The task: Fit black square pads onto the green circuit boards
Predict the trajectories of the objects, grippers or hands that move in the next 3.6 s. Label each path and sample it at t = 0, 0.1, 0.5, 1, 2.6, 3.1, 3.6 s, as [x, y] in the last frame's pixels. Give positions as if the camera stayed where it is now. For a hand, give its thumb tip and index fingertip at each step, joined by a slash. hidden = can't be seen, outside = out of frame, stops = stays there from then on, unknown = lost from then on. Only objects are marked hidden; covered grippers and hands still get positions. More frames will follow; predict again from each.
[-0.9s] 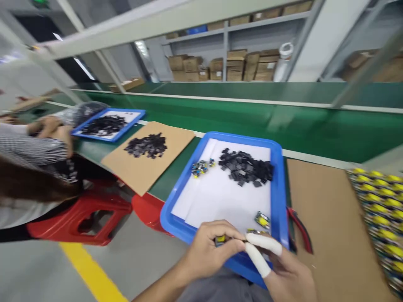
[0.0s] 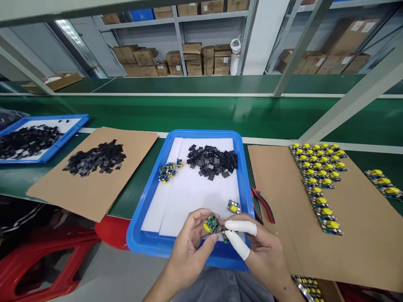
green circuit board with yellow transformer: [212, 225] [211, 224] [211, 227] [214, 228] [192, 242] [205, 242] [217, 243]
black square pad: [224, 227] [222, 227] [216, 222] [218, 224] hidden hidden [228, 234]
left hand: [216, 232]/[212, 213] [216, 233]/[214, 215] [211, 233]/[216, 216] [214, 237]/[217, 221] [201, 262]/[203, 233] unknown
right hand: [231, 235]/[226, 229] [229, 232]/[225, 226] [222, 227]/[220, 226] [225, 230]/[221, 233] unknown

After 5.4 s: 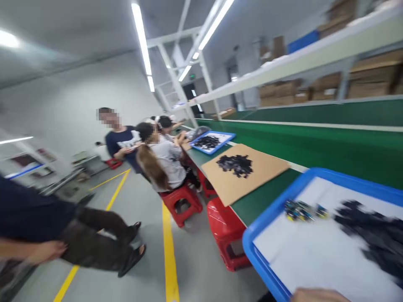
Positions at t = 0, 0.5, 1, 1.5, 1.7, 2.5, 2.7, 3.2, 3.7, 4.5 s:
green circuit board with yellow transformer: hidden hidden outside outside outside [288, 209] [290, 200] [298, 194] [305, 188] [305, 188]

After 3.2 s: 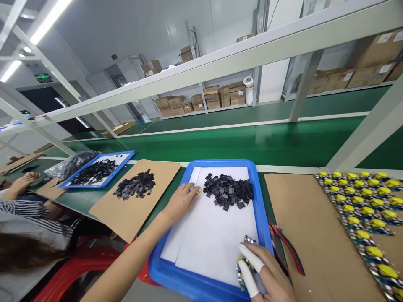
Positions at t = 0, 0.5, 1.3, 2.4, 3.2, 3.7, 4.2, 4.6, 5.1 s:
green circuit board with yellow transformer: [184, 198] [188, 190] stops
green circuit board with yellow transformer: [240, 267] [240, 267] [231, 266] [232, 256] [231, 266] [231, 266] [231, 266] [229, 252] [232, 257]
black square pad: hidden hidden hidden [245, 260] hidden hidden [266, 279] [255, 266] [239, 260]
left hand: [198, 197]/[201, 189] [210, 213]/[211, 200] [231, 269]/[237, 262] [228, 259]/[235, 250] [239, 193]/[239, 196] unknown
right hand: [249, 267]/[242, 251] [299, 264]/[289, 243] [251, 207]/[242, 212] [251, 265]/[248, 262] [260, 276]/[255, 272] unknown

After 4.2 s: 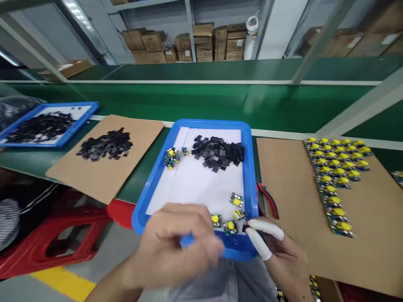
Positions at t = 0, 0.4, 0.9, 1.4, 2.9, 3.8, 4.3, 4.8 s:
green circuit board with yellow transformer: [216, 221] [214, 209] [218, 214] [217, 220] [219, 217] [193, 203] [163, 181] [163, 181]
black square pad: [246, 226] [239, 219] [225, 216] [226, 218] [223, 218] [196, 203] hidden hidden
right hand: [251, 235]/[251, 225] [246, 228]/[246, 219] [229, 221]/[229, 218] [232, 223]/[230, 218] [232, 232]/[228, 216] [247, 232]/[242, 216] unknown

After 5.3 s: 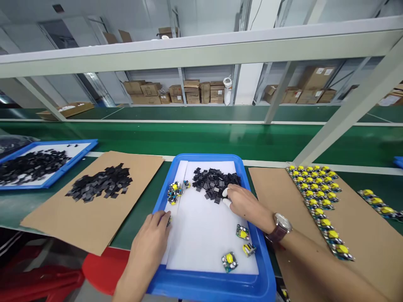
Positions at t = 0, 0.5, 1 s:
green circuit board with yellow transformer: [168, 221] [176, 208] [176, 208]
black square pad: hidden [226, 232] [241, 258]
left hand: [167, 223]/[169, 213] [200, 238]/[203, 229] [240, 261]/[232, 258]
right hand: [238, 201]/[229, 202] [232, 232]/[226, 232] [251, 265]/[244, 240]

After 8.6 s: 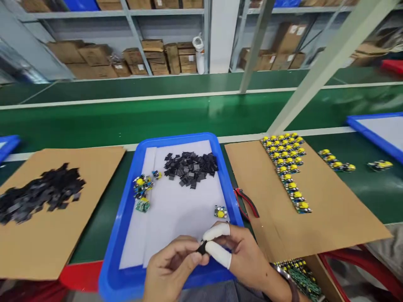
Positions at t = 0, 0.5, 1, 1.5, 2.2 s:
black square pad: [203, 247] [208, 258] [210, 260] [216, 267] [241, 249]
left hand: [203, 258]/[202, 253] [209, 268]/[208, 265] [208, 261]/[208, 254] [213, 270]/[209, 264] [200, 251]/[204, 230]
right hand: [207, 248]/[203, 244] [214, 255]/[209, 259] [216, 258]/[210, 258] [228, 269]/[215, 264] [246, 250]/[245, 243]

